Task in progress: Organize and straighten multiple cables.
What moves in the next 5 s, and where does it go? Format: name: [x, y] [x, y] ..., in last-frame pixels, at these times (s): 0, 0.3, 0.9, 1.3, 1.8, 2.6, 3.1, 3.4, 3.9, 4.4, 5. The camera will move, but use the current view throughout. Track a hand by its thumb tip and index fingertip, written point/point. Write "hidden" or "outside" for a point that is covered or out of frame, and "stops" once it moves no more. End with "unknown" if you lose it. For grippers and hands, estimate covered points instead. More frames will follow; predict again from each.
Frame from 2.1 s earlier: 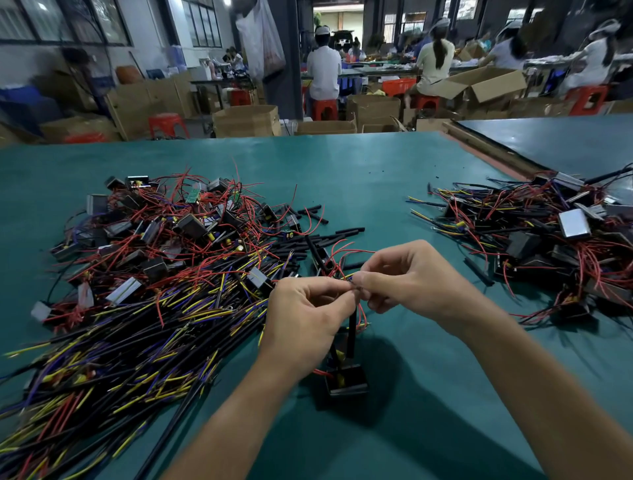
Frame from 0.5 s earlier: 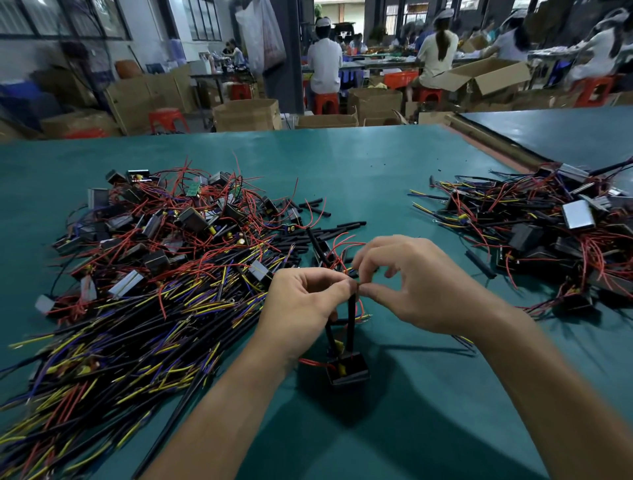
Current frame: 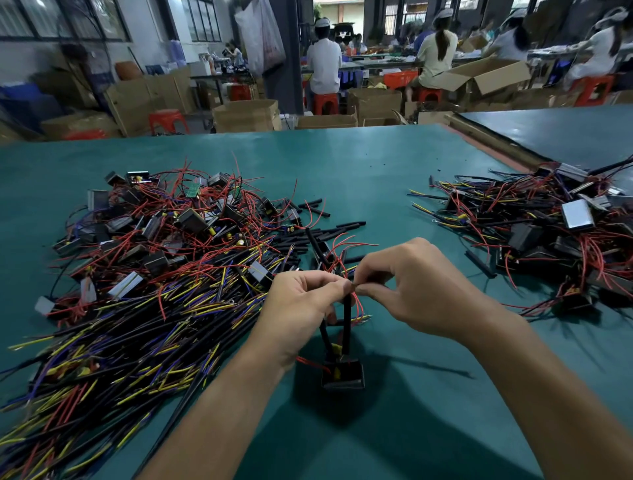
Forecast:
small black box module with red and black-sleeved wires: [342, 373] [332, 382] [332, 379] [329, 379] [337, 376] [323, 391] [323, 395] [318, 397] [320, 382] [334, 381] [349, 377]
black-sleeved cable with yellow and purple wires: [448, 340] [442, 340] [430, 339] [442, 347] [434, 340] [436, 337] [437, 340] [450, 332] [396, 334] [413, 317] [413, 304]
left hand: [350, 283]/[361, 293] [350, 288]/[357, 298] [349, 285]/[355, 296] [347, 285]/[353, 296] [353, 282]/[353, 289] [344, 302]/[355, 304] [363, 305]/[358, 312] [357, 307]/[354, 313] [345, 290]/[335, 297] [347, 287]/[350, 296] [349, 286]/[353, 287]
right hand: [354, 287]/[352, 289] [351, 292]/[351, 293] [358, 292]/[352, 295] [357, 287]/[356, 289] [358, 283]/[358, 287] [364, 290]/[359, 295] [364, 294]/[368, 310] [361, 292]/[360, 297] [348, 284]/[354, 280] [359, 290]/[359, 268] [354, 283]/[356, 257]

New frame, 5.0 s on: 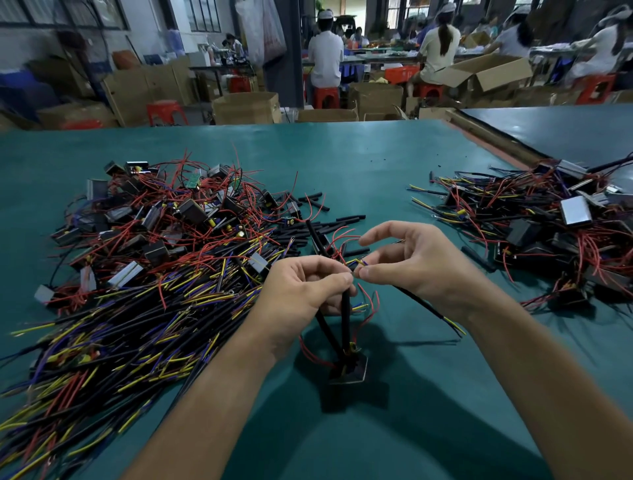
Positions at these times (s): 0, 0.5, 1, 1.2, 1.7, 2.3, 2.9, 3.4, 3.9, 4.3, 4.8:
small black box module with red and black-sleeved wires: [348, 367] [351, 370] [344, 389] [342, 382] [345, 384] [346, 382] [345, 376] [344, 370] [342, 383] stops
black-sleeved cable with yellow and purple wires: [412, 296] [413, 299] [367, 278] [433, 311] [415, 302] [417, 312] [440, 327] [425, 323] [415, 322] [415, 334] [426, 340]
left hand: [349, 277]/[353, 279] [352, 278]/[359, 285] [352, 292]/[358, 297] [348, 285]/[351, 289] [355, 300]/[353, 287] [350, 285]/[361, 290] [348, 279]/[355, 287] [354, 285]/[357, 285] [348, 292]/[358, 296] [354, 288]/[357, 300] [367, 308]/[357, 299]
right hand: [355, 275]/[357, 249] [355, 276]/[360, 251] [357, 286]/[357, 271] [358, 279]/[361, 270] [359, 289]/[367, 278] [360, 273]/[363, 272] [353, 283]/[357, 284] [358, 277]/[357, 279] [354, 286]/[348, 289] [356, 292]/[357, 293] [361, 293]/[364, 300]

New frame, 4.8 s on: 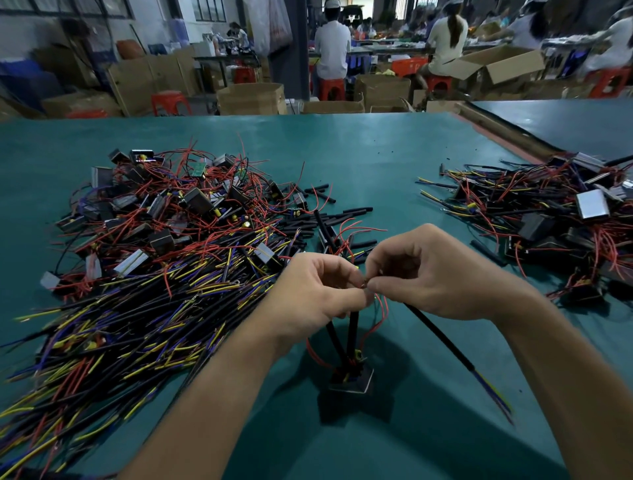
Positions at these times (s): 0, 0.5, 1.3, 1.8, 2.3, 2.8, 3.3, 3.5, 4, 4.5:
small black box module with red and black-sleeved wires: [350, 379] [346, 368] [343, 373] [353, 368] [360, 363] [356, 355] [356, 358] [358, 363] [362, 366] [363, 365]
black-sleeved cable with yellow and purple wires: [438, 334] [429, 319] [455, 316] [409, 263] [412, 256] [411, 255] [411, 252] [409, 255] stops
left hand: [378, 300]/[367, 291] [370, 283]/[372, 286] [365, 282]/[361, 287] [353, 293]/[339, 263] [350, 281]/[359, 278] [361, 277]/[365, 273] [356, 269]/[361, 269] [369, 273]/[364, 270] [358, 284]/[365, 282] [363, 291]/[370, 285]
right hand: [371, 285]/[374, 292] [373, 287]/[375, 284] [366, 273]/[365, 275] [371, 262]/[367, 269] [374, 260]/[366, 266] [378, 257]/[371, 265] [375, 258]/[371, 265] [374, 265]/[370, 269] [373, 265]/[378, 278] [379, 264]/[377, 275]

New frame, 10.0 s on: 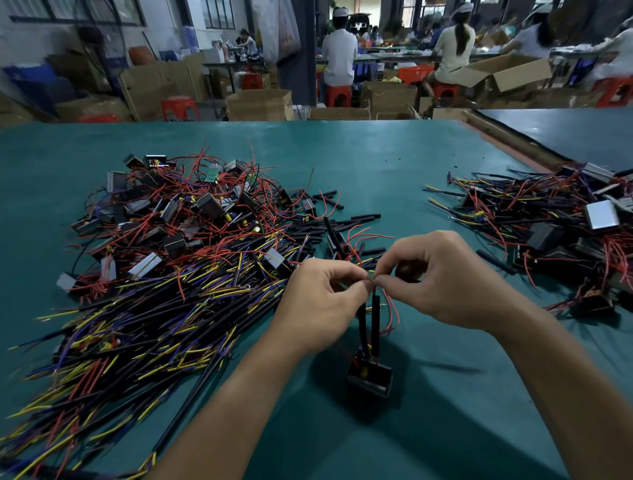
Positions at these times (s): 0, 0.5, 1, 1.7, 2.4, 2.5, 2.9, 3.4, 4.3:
small black box module with red and black-sleeved wires: [370, 375] [367, 370] [363, 380] [346, 378] [347, 377] [348, 377] [348, 377] [342, 378] [350, 372]
black-sleeved cable with yellow and purple wires: hidden hidden [407, 265] [404, 289] [401, 288] [401, 288] [405, 288] [411, 279] [421, 264]
left hand: [370, 281]/[376, 291] [379, 280]/[381, 289] [374, 286]/[378, 295] [377, 289]/[380, 300] [384, 289]/[378, 297] [377, 287]/[372, 296] [373, 282]/[368, 300] stops
right hand: [377, 278]/[378, 285] [379, 278]/[381, 282] [371, 284]/[392, 297] [380, 294]/[392, 299] [377, 293]/[382, 292] [377, 290]/[373, 293] [375, 289]/[366, 293] [372, 288]/[363, 292] [384, 273]/[377, 271]

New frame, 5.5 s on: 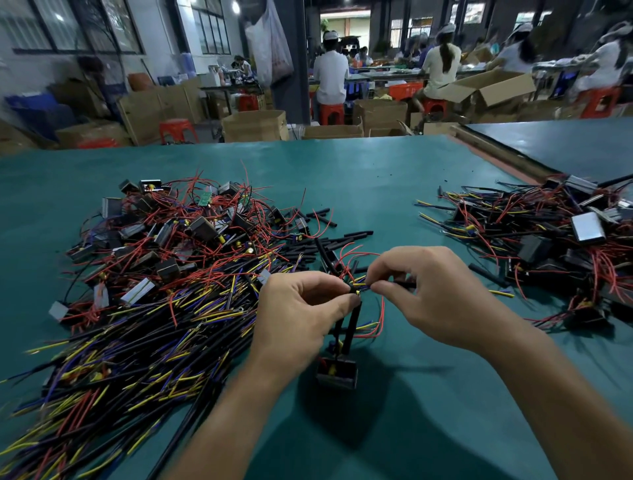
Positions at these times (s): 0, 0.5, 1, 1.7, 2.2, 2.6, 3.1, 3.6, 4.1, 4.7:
small black box module with red and black-sleeved wires: [337, 372] [338, 374] [338, 376] [335, 385] [334, 379] [333, 383] [348, 387] [356, 377] [379, 371] [381, 372]
black-sleeved cable with yellow and purple wires: [410, 284] [418, 280] [413, 281] [398, 290] [411, 240] [403, 227] [392, 219] [359, 212] [334, 220] [329, 212]
left hand: [360, 299]/[355, 297] [361, 304]/[366, 293] [363, 298]/[368, 289] [357, 293]/[360, 292] [357, 290]/[357, 290] [365, 294]/[360, 293] [350, 278]/[353, 289] [340, 275]/[344, 282] [340, 278]/[346, 266] [340, 271]/[345, 272]
right hand: [369, 284]/[368, 289] [373, 283]/[374, 271] [367, 283]/[371, 264] [369, 270]/[379, 275] [381, 251]/[374, 265] [371, 254]/[367, 267] [356, 260]/[361, 277] [338, 303]/[346, 314] [344, 287]/[347, 299] [350, 294]/[347, 301]

